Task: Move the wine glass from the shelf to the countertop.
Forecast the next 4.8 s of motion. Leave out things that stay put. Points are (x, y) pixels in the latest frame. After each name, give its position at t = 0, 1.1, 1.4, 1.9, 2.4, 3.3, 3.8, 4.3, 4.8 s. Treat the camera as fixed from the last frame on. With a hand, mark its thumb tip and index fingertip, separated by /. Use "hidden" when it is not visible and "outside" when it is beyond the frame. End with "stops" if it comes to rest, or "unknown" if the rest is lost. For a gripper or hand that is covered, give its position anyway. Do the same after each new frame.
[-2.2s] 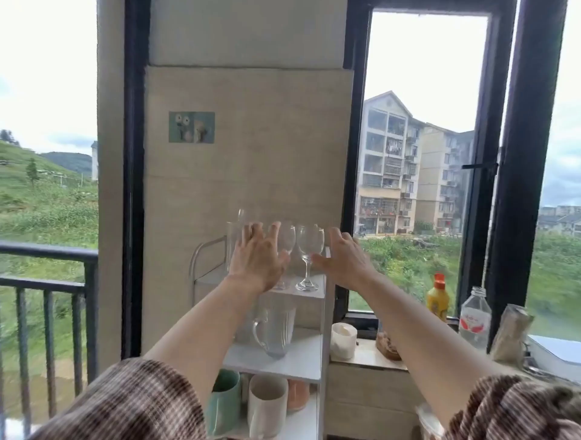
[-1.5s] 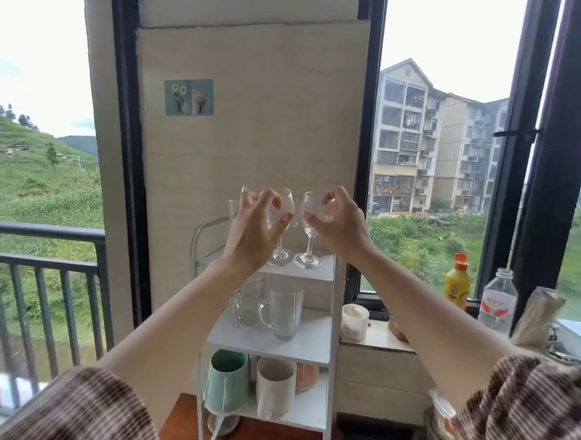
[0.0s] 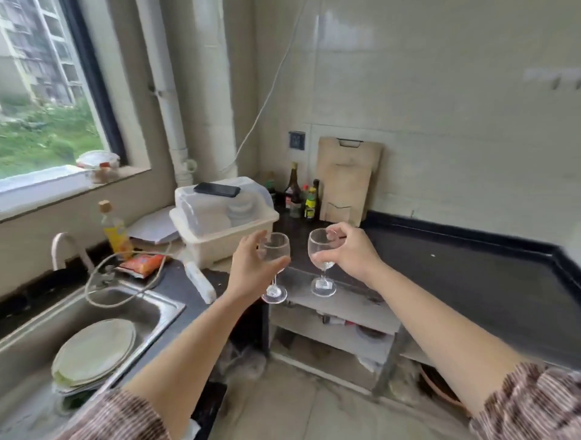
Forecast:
small wine glass: (274, 263) (420, 217) (427, 219) (428, 217) (428, 216) (426, 221) stops
small wine glass: (322, 258) (442, 221) (446, 220) (441, 218) (442, 216) (442, 221) stops
left hand: (288, 258)/(267, 230) (427, 220)/(420, 208) (432, 222)/(424, 211) (430, 221)/(428, 212) (429, 219)/(420, 208) (294, 254)/(283, 248) (5, 382)/outside unknown
right hand: (309, 257)/(322, 232) (436, 224)/(444, 217) (440, 225)/(445, 218) (436, 224)/(439, 216) (438, 220)/(441, 213) (315, 244)/(312, 240) (84, 332)/(83, 309) outside unknown

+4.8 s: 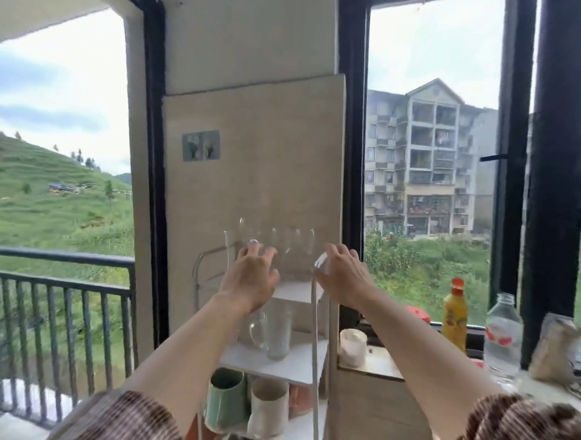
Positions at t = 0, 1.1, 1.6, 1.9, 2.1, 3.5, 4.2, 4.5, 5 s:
small wine glass: (281, 247) (285, 226) (324, 220) (441, 291) outside hidden hidden hidden hidden
small wine glass: (304, 248) (304, 229) (370, 231) (524, 325) outside hidden hidden hidden hidden
left hand: (275, 266)/(273, 249) (288, 213)/(282, 216) (337, 221)/(326, 193) (471, 307)/(440, 242) outside unknown
right hand: (314, 266)/(323, 252) (294, 225)/(314, 204) (357, 228)/(384, 197) (500, 321)/(538, 277) outside unknown

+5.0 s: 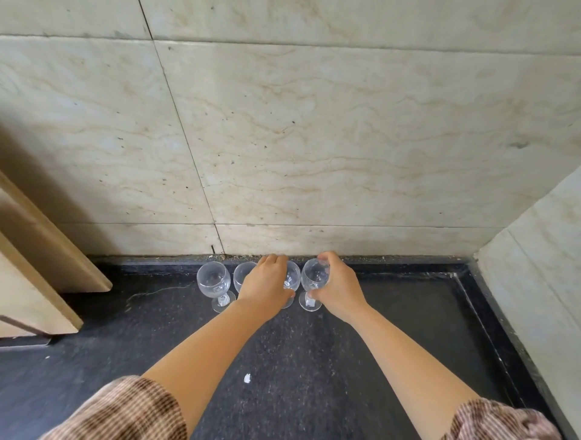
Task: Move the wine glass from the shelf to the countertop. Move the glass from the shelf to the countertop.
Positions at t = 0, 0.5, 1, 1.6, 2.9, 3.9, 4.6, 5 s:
small wine glass: (290, 281) (288, 281) (274, 288) stops
small wine glass: (314, 281) (312, 284) (305, 293) stops
left hand: (292, 287)/(286, 258) (294, 284)/(278, 259) (250, 285)/(245, 265) unknown
right hand: (307, 291)/(316, 258) (307, 293)/(313, 259) (278, 287)/(283, 266) outside unknown

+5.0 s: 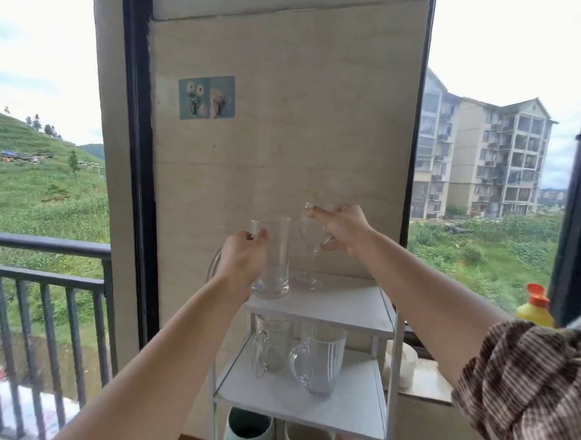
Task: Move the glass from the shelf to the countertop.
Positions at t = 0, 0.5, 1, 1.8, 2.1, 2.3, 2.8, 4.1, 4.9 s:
large wine glass: (314, 240) (414, 280) hidden hidden hidden hidden hidden hidden hidden
tall glass mug: (271, 258) (293, 276) outside hidden hidden hidden hidden hidden hidden
left hand: (262, 229)/(263, 247) (274, 232)/(278, 248) outside unknown
right hand: (304, 211)/(317, 220) (394, 233)/(396, 239) unknown

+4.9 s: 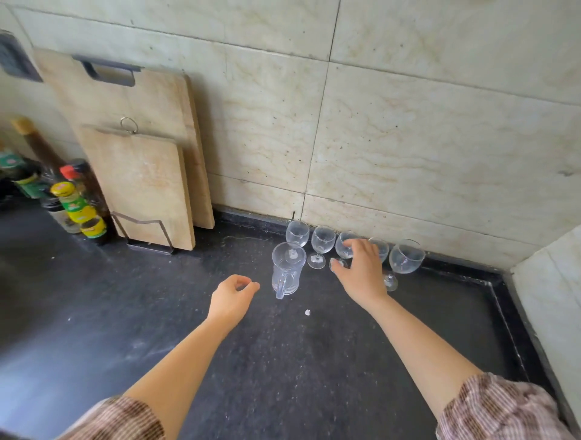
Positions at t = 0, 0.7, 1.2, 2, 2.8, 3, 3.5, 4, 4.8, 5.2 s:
left hand: (255, 280)/(251, 278) outside unknown
right hand: (333, 258)/(344, 247) outside unknown

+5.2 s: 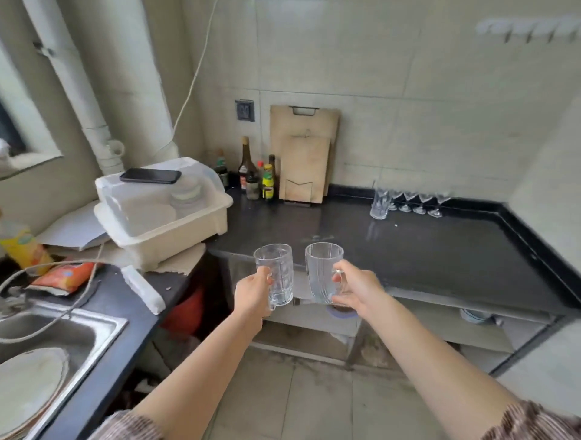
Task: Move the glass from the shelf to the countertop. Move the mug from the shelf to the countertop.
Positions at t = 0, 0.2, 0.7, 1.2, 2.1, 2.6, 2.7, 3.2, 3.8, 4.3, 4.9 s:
patterned glass mug: (274, 275) (314, 247) (379, 229) (411, 207) (408, 200) (409, 204) (409, 204) (409, 204) hidden hidden hidden
ribbed glass mug: (324, 271) (356, 248) (413, 237) (436, 213) (428, 205) (428, 207) (428, 207) (428, 207) hidden hidden hidden
left hand: (266, 268)/(275, 278) (308, 238)/(314, 247) (378, 224)/(384, 232) (412, 206)/(416, 210) (412, 205)/(416, 208) (408, 205)/(406, 212) (406, 207)/(404, 215) (344, 219)/(340, 221) (181, 392)/(155, 398) unknown
right hand: (332, 268)/(332, 275) (365, 242)/(364, 248) (419, 230)/(417, 235) (441, 208)/(439, 213) (428, 207)/(424, 208) (428, 208)/(428, 215) (424, 211)/(428, 222) (363, 222)/(361, 221) (226, 344)/(209, 321) outside unknown

